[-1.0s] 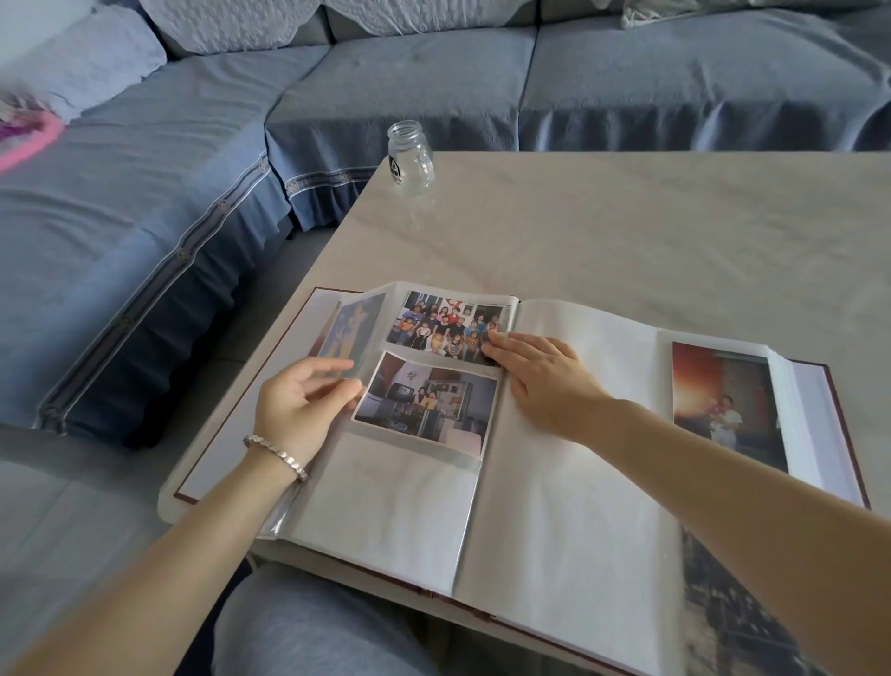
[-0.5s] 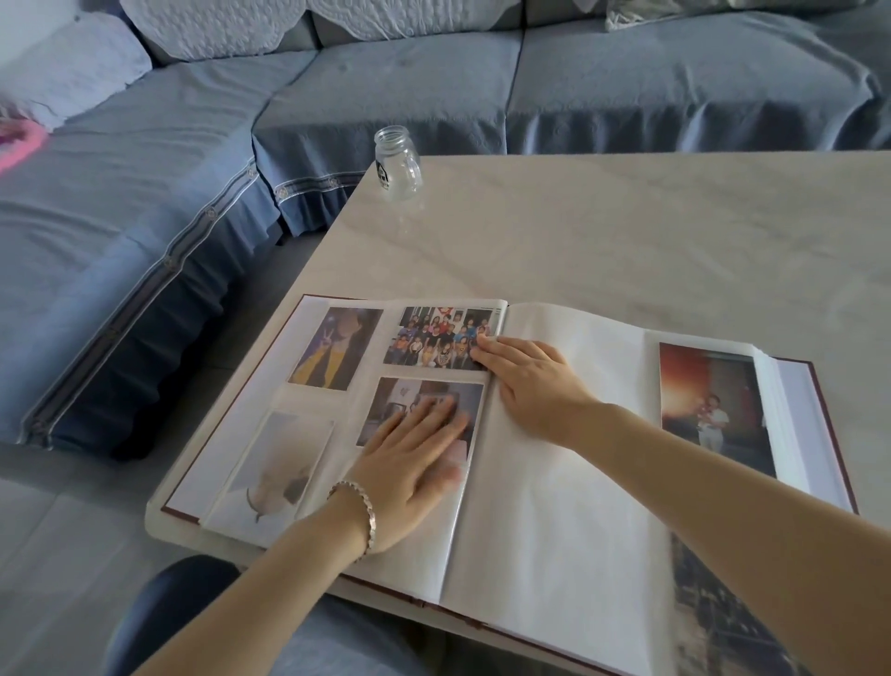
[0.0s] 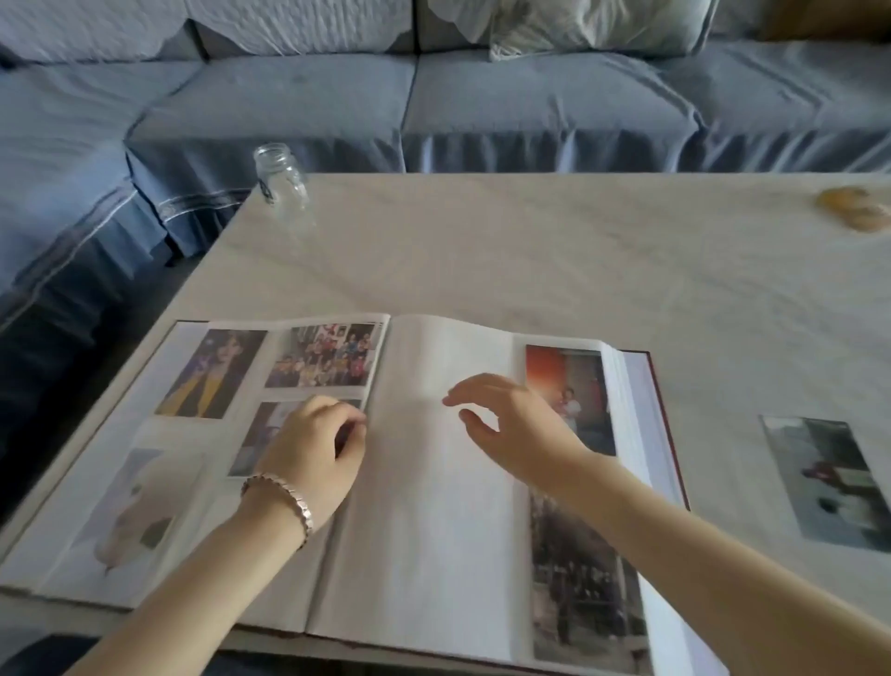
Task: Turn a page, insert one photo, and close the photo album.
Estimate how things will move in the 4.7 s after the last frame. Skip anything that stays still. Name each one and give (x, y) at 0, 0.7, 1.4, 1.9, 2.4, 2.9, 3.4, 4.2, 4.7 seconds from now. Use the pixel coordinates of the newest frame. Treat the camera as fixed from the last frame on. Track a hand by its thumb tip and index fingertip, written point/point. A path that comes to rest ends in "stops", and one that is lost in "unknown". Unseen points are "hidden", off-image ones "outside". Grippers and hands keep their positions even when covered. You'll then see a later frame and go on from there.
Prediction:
photo of two people in white and red tops: (831, 481) (880, 489) (463, 377) (147, 445) (97, 474) (143, 568) (81, 524) (181, 541) (246, 559)
left hand: (355, 424)/(361, 420) (579, 426)/(589, 429) (394, 408)/(405, 403) (103, 468)/(77, 420) (52, 500)/(35, 451) (97, 559)/(106, 514) (73, 536)/(47, 485) (130, 525)/(136, 528) (197, 536)/(201, 547)
right hand: (460, 408)/(434, 397) (833, 491)/outside (500, 427)/(492, 416) (349, 416)/(343, 377) (349, 422)/(341, 383) stops

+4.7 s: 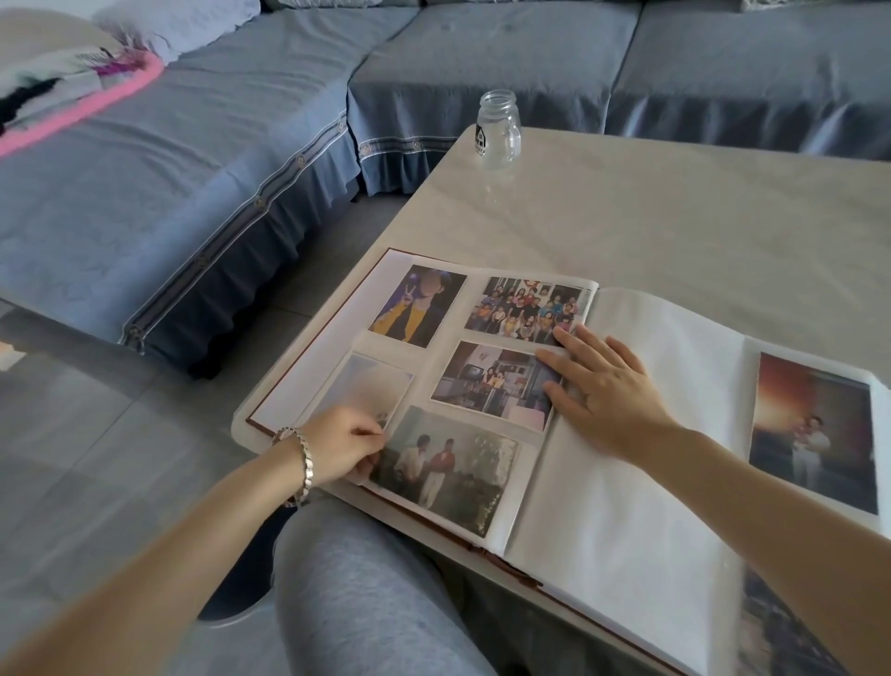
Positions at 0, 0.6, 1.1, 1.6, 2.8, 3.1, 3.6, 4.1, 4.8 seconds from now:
brown photo album: (551, 425) (551, 425) (551, 425) (551, 425) (551, 425) (554, 421) (550, 427) (738, 465) (713, 491)
left hand: (386, 436)/(390, 445) (393, 442)/(386, 410) (400, 451)/(387, 401) (391, 445)/(380, 397) (347, 395)/(284, 384) (342, 400)/(269, 387) (268, 296)/(240, 286) unknown
right hand: (553, 378)/(530, 338) (554, 377)/(530, 337) (556, 376)/(531, 336) (556, 378)/(530, 338) (556, 380)/(534, 339) (550, 382)/(536, 340) (493, 359)/(482, 311) outside/(767, 235) outside

